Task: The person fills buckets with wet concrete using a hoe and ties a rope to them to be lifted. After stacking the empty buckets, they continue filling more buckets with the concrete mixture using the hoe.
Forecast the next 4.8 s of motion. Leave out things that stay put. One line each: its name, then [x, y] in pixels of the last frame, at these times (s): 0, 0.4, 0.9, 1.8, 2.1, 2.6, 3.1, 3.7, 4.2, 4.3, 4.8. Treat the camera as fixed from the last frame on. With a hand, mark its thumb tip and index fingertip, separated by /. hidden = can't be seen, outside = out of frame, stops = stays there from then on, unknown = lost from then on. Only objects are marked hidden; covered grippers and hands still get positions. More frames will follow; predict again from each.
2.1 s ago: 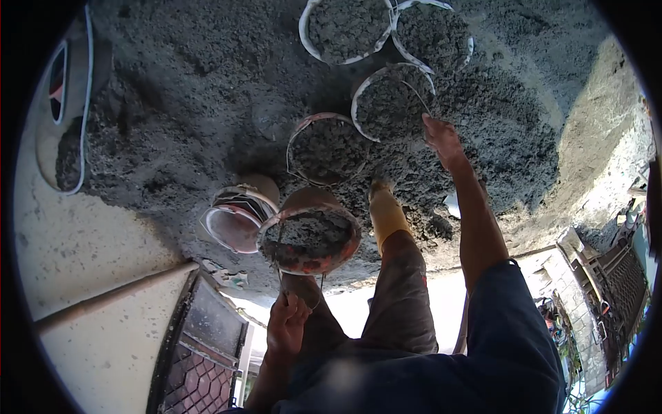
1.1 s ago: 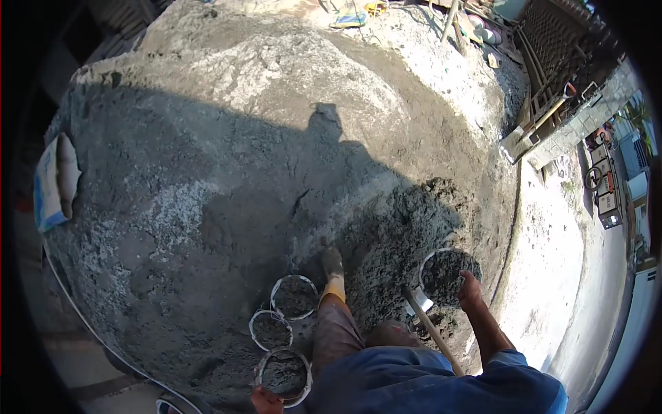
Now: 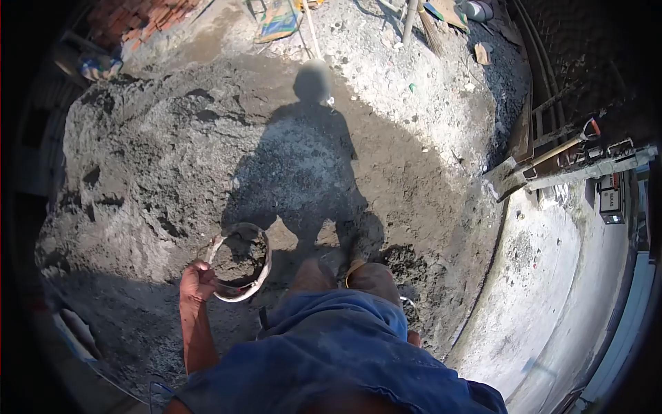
orange bucket with whitish rim: [238, 263] [287, 134] [288, 68] stops
gray-white bucket of concrete: [408, 308] [467, 229] [458, 159] [365, 41] [331, 32] [323, 43] stops
white rope with hook: [313, 41] [313, 41] [313, 41] [313, 41] [313, 41] [313, 41] [314, 40] [340, 36] outside outside outside
left hand: [203, 264]/[196, 267] [252, 119]/[245, 120] [275, 51]/[274, 50] [273, 67]/[275, 68] [276, 65]/[279, 68] [295, 31]/[275, 35] [287, 11]/[303, 12] [316, 14]/[328, 10] outside outside outside
right hand: [411, 325]/[413, 328] [478, 239]/[481, 241] [477, 155]/[480, 154] [373, 30]/[377, 24] [330, 17]/[338, 20] [325, 24]/[332, 30] [306, 26]/[298, 37] [336, 21]/[342, 24] [344, 17]/[345, 24] [358, 31]/[360, 38] [386, 90]/[386, 94]

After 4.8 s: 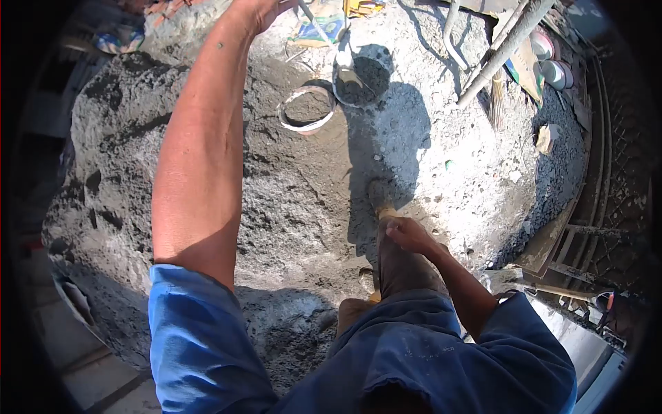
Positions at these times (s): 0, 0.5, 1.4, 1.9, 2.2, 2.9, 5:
white bucket of concrete: hidden [221, 371] [221, 371] [221, 371] [221, 371] [222, 371] [292, 347]
white bucket of concrete: hidden [234, 359] [234, 359] [234, 359] [234, 359] [229, 363] [422, 286]
white rope with hook: [316, 23] outside hidden hidden hidden hidden hidden
left hand: outside [327, 366]/[326, 353] [288, 393]/[299, 387] [275, 393]/[280, 390] [261, 394]/[263, 390] [214, 375]/[217, 374] [277, 367]/[286, 370]
right hand: [392, 230]/[391, 228] [363, 290]/[366, 280] [241, 352]/[246, 344] [217, 373]/[219, 370] [219, 365]/[220, 362] [229, 371]/[229, 367] [433, 285]/[432, 288]

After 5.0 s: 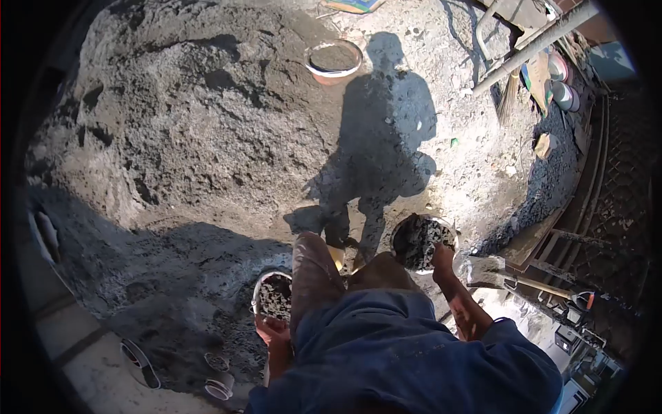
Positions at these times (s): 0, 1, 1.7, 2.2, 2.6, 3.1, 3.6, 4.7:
white bucket of concrete: [275, 296] [404, 34] [396, 40] stops
white bucket of concrete: [423, 243] [471, 155] [415, 90] [354, 92] [353, 99] stops
left hand: [258, 316]/[268, 320] [397, 19]/[400, 24] [342, 110]/[346, 117] [427, 289]/[432, 294] [407, 272]/[414, 276] [382, 346]/[384, 337] [307, 344]/[307, 334] [187, 366]/[202, 359]
right hand: [433, 244]/[431, 248] [491, 164]/[495, 173] [413, 90]/[420, 103] [357, 88]/[360, 98] [359, 96]/[362, 102] [392, 183]/[391, 180] [256, 230]/[260, 228] [171, 353]/[172, 352]

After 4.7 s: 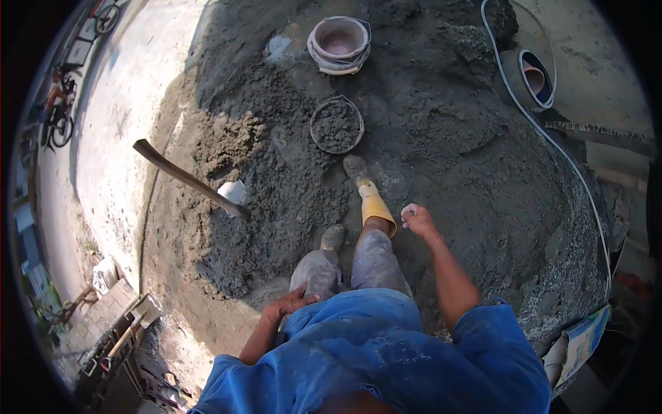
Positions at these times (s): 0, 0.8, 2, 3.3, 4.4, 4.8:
reddish bucket of concrete: [337, 126] [333, 128] hidden [238, 381] stops
left hand: [317, 300]/[303, 284] [356, 289]/[357, 300] [288, 413]/[289, 409] outside outside outside
right hand: [403, 213]/[401, 214] [337, 134]/[348, 134] [220, 281]/[231, 281] [237, 396]/[233, 390] [242, 401]/[240, 397] [240, 398]/[238, 394]

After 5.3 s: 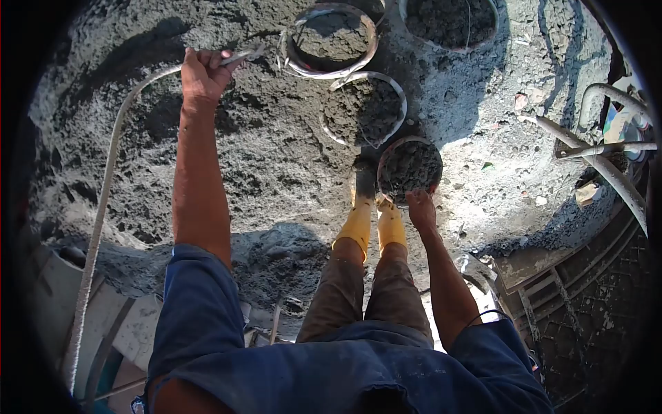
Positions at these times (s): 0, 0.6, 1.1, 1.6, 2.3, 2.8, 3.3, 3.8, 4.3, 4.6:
white bucket of concrete: [364, 110] [364, 110] [364, 110] [364, 110] [362, 112] [358, 117] [312, 35] [322, 27] stops
reddish bucket of concrete: [410, 170] [410, 171] [410, 171] [410, 171] [410, 171] [410, 171] [410, 171] [410, 171] [383, 171] [352, 136]
white rope with hook: [220, 62] outside outside outside hidden hidden hidden hidden hidden hidden
left hand: [189, 49]/[200, 61] outside/[206, 1] outside unknown
right hand: [407, 194]/[412, 197] [414, 212]/[416, 213] [407, 197]/[409, 199] [358, 139]/[373, 123] [355, 135]/[369, 140] [349, 100]/[351, 98] [318, 33]/[319, 27] [391, 116]/[405, 117] [382, 170]/[388, 169] [362, 133]/[370, 142]

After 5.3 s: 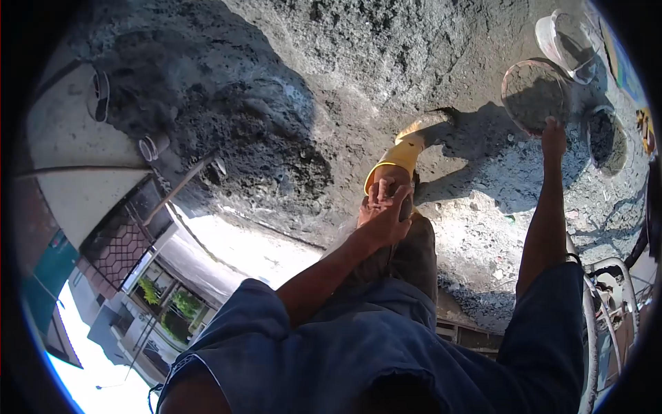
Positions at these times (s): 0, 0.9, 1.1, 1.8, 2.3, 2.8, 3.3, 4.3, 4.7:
reddish bucket of concrete: [537, 97] [243, 343] [243, 343] hidden hidden hidden hidden hidden hidden
left hand: [407, 221]/[409, 188] [271, 285]/[275, 279] [183, 359]/[182, 355] [59, 277]/[56, 273] [78, 160]/[84, 149] [90, 173]/[93, 167] [128, 169]/[130, 166] [150, 155]/[154, 158] [150, 160]/[152, 160]
right hand: [546, 119]/[549, 119] [308, 297]/[320, 281] [236, 246]/[244, 232] [205, 64]/[215, 60] [132, 56]/[137, 52] [115, 98]/[118, 95] [130, 131]/[132, 129] [147, 140]/[147, 133] [142, 142]/[142, 138]

